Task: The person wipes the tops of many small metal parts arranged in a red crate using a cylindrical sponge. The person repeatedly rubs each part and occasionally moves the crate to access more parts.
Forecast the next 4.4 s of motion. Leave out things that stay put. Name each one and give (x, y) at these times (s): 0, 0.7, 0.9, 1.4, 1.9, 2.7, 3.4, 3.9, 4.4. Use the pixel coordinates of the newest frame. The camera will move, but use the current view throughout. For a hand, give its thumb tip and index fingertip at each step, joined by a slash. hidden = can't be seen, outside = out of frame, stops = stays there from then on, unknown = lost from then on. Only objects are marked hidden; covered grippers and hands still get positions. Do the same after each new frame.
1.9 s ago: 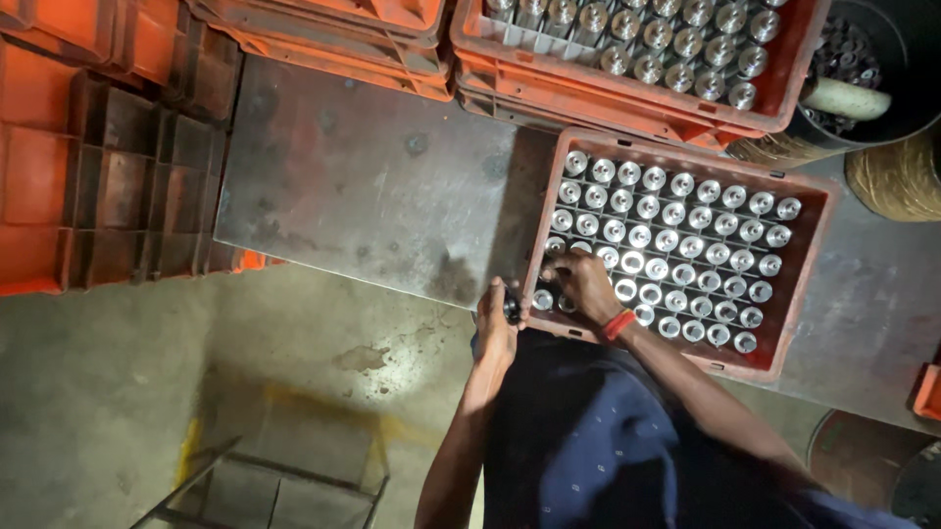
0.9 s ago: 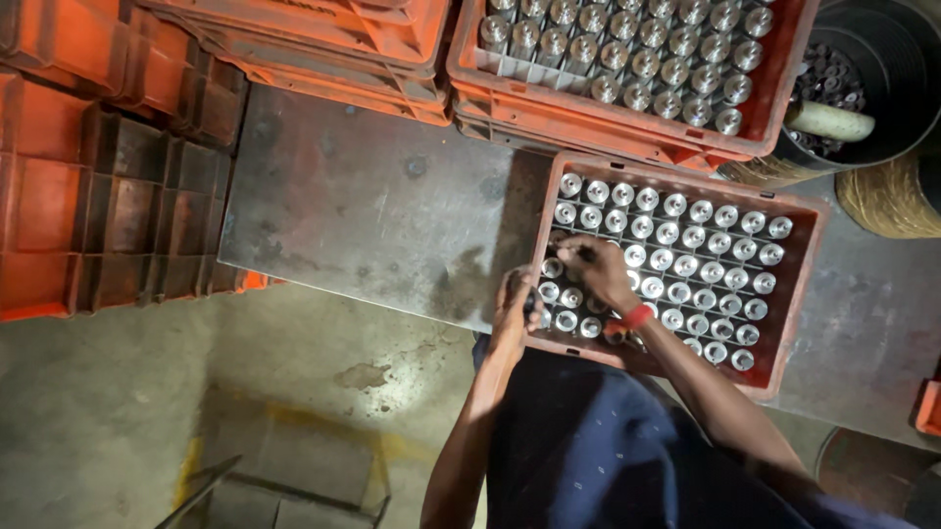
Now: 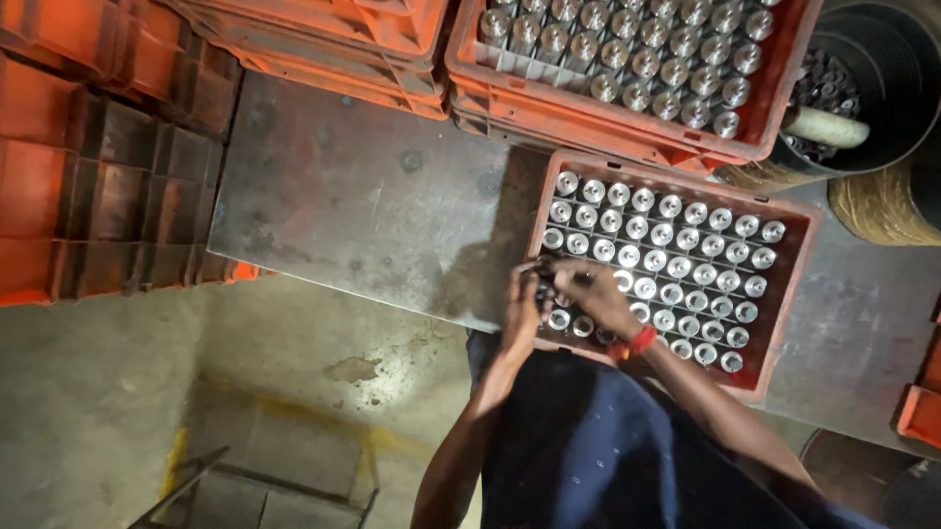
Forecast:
handful of small black plugs: (543, 294) (539, 305) (557, 316) (561, 333) (525, 327) (548, 316) (540, 298) (555, 290) (527, 282)
left hand: (533, 275)/(541, 268) (534, 278)/(545, 281) (568, 293)/(567, 290) (568, 314)/(564, 284) (518, 299)/(525, 300) (541, 287)/(548, 292) (530, 277)/(537, 278) (559, 269)/(559, 266) (507, 257)/(522, 263)
right hand: (553, 278)/(550, 266) (569, 271)/(565, 257) (570, 311)/(559, 299) (573, 329)/(575, 323) (567, 309)/(554, 293) (598, 299)/(585, 275) (582, 251)/(572, 239) (561, 293)/(554, 280) (568, 218)/(549, 198)

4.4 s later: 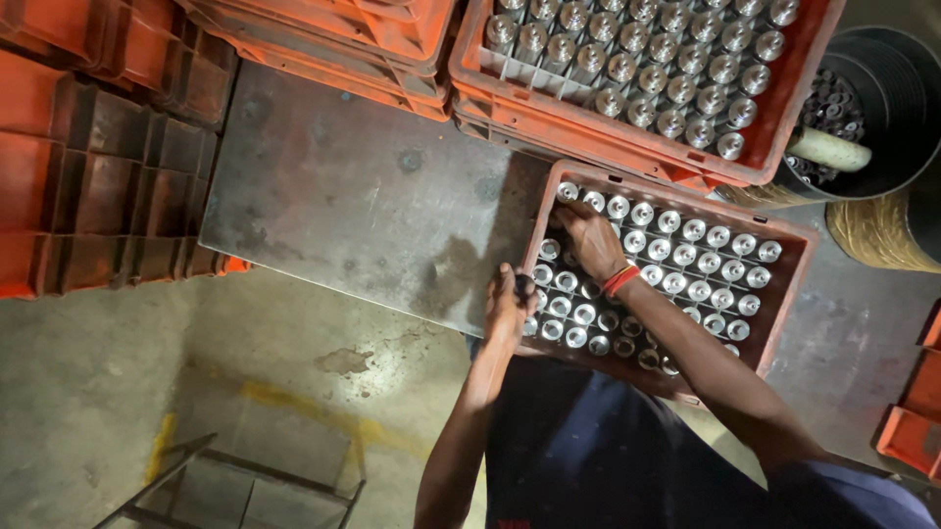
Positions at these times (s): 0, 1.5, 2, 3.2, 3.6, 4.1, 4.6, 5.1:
handful of small black plugs: (523, 289) (524, 293) hidden (660, 311) (570, 308) (536, 291) (541, 303) (567, 313)
left hand: (504, 264)/(519, 270) (520, 259)/(529, 263) (501, 280)/(508, 281) (636, 290)/(658, 292) (572, 273)/(582, 280) (539, 260)/(543, 256) (538, 277)/(550, 283) (573, 284)/(580, 275)
right hand: (567, 228)/(549, 208) (569, 201)/(558, 185) (886, 213)/(878, 223) (672, 299)/(671, 294) (609, 242)/(613, 230) (584, 212)/(589, 180) (612, 278)/(616, 259) (602, 289)/(602, 267)

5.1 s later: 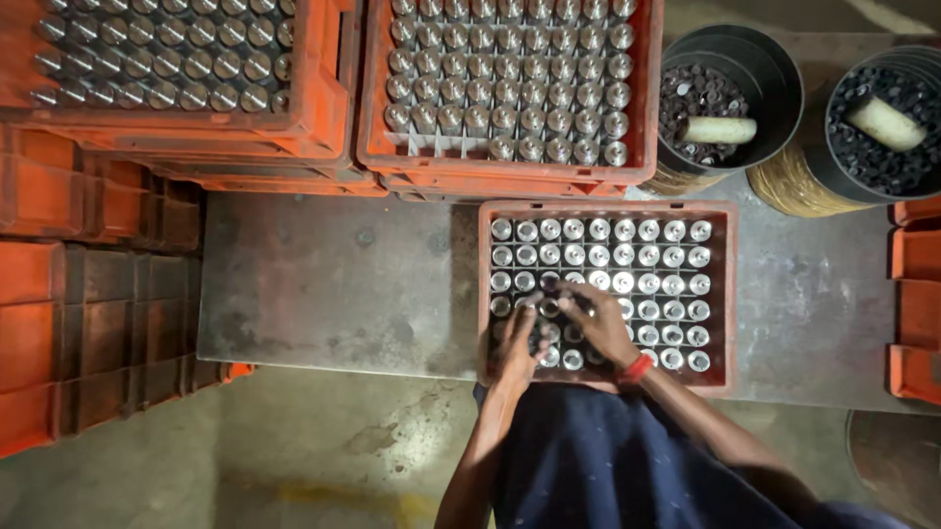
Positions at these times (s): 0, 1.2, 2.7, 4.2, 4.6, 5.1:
handful of small black plugs: (537, 336) (569, 332) (567, 337) (576, 356) (613, 343) (586, 344)
left hand: (533, 308)/(540, 298) (549, 302)/(566, 314) (558, 311)/(573, 306) (571, 337)/(575, 336) (614, 334)/(612, 327) (575, 316)/(586, 332)
right hand: (558, 306)/(555, 286) (600, 315)/(601, 298) (619, 293)/(609, 274) (625, 355)/(618, 339) (629, 340)/(624, 319) (643, 294)/(628, 282)

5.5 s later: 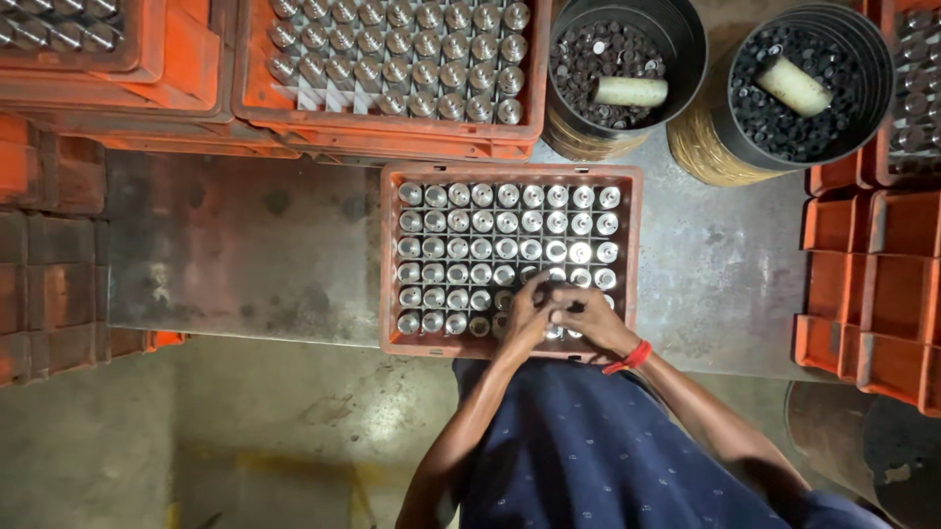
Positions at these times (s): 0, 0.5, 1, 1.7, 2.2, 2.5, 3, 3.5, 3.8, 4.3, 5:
handful of small black plugs: (541, 300) (529, 305) (532, 301) (525, 311) (452, 304) (445, 300) (453, 295) hidden hidden hidden (484, 291)
left hand: (558, 294)/(549, 279) (526, 284)/(531, 282) (529, 278)/(539, 276) (528, 301)/(529, 276) (438, 284)/(445, 277) (440, 272)/(452, 273) (442, 262)/(459, 261) (441, 282)/(443, 277) (438, 291)/(444, 288) (468, 288)/(475, 284) (480, 265)/(498, 265)
right hand: (546, 315)/(542, 298) (579, 260)/(572, 246) (606, 270)/(603, 255) (533, 313)/(522, 301) (466, 216)/(469, 199) (456, 210)/(458, 201) (485, 225)/(483, 213) (536, 193)/(541, 177) (754, 88)/(766, 75) (760, 83)/(767, 73) (478, 265)/(479, 259)

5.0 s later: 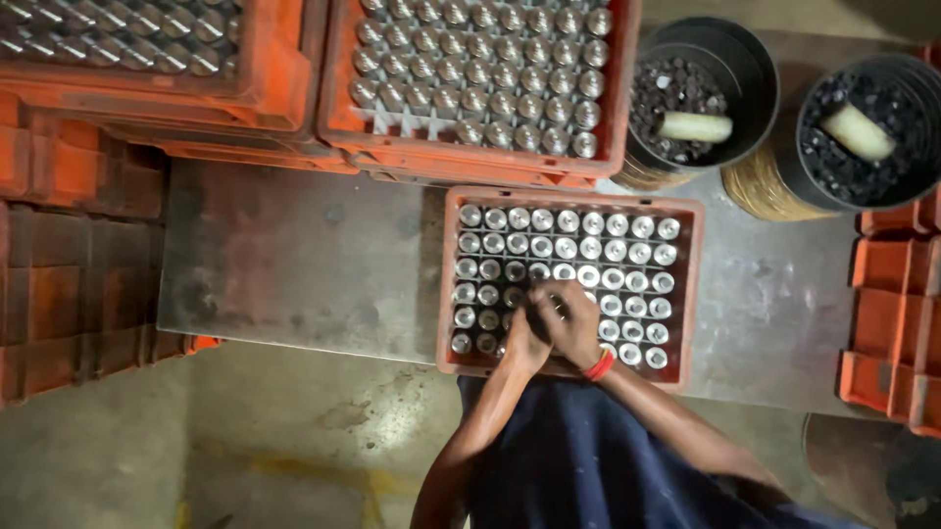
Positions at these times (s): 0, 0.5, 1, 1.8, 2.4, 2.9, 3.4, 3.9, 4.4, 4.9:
handful of small black plugs: (538, 316) (492, 304) (520, 306) (512, 295) (526, 297) (527, 298) (546, 290) (540, 302) (564, 307) (545, 312)
left hand: (530, 288)/(548, 289) (477, 279)/(493, 288) (505, 272)/(530, 292) (507, 271)/(515, 265) (518, 272)/(525, 277) (518, 270)/(532, 276) (553, 285)/(551, 266) (538, 279)/(547, 283) (565, 282)/(560, 274) (545, 284)/(549, 286)
right hand: (539, 292)/(541, 286) (522, 223)/(507, 210) (519, 306)/(516, 289) (544, 236)/(545, 218) (559, 228)/(556, 210) (573, 255)/(573, 233) (558, 277)/(549, 264) (590, 226)/(580, 214) (574, 294)/(577, 285) (596, 248)/(593, 238)

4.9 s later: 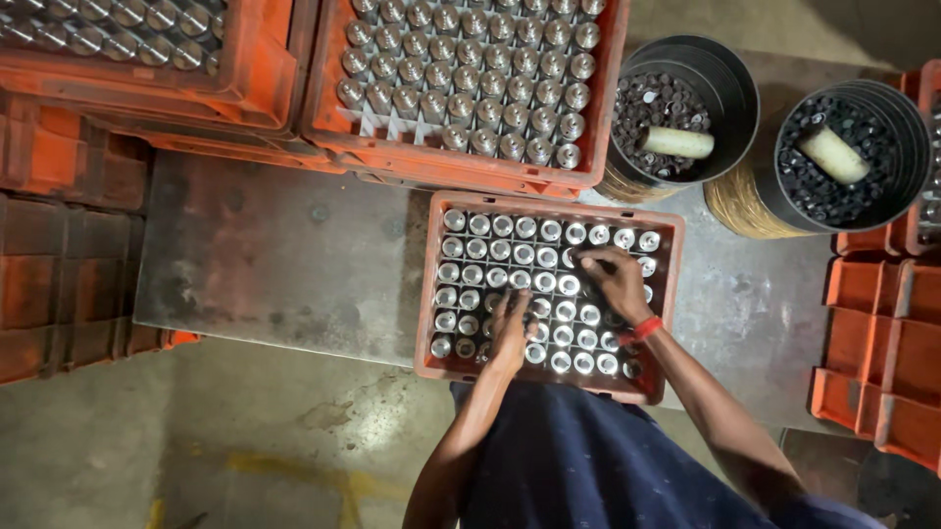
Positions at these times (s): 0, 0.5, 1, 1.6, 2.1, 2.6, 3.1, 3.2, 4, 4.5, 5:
handful of small black plugs: (525, 319) (548, 307) (541, 313) (551, 308) (564, 303) (556, 310) (570, 314) (570, 314) (574, 318) (579, 318) (553, 332)
left hand: (526, 291)/(530, 293) (549, 291)/(554, 276) (536, 286)/(547, 294) (545, 286)/(557, 291) (565, 286)/(569, 272) (559, 287)/(566, 287) (571, 292)/(580, 290) (566, 293)/(572, 295) (570, 295)/(575, 291) (582, 297)/(587, 293) (556, 309)/(560, 308)
right hand: (577, 258)/(575, 248) (561, 283)/(554, 279) (593, 268)/(584, 257) (601, 257)/(602, 243) (589, 279)/(587, 268) (621, 241)/(611, 228) (625, 281)/(628, 268) (619, 274)/(618, 266) (654, 261)/(645, 243) (602, 309)/(600, 292) (643, 275)/(632, 266)

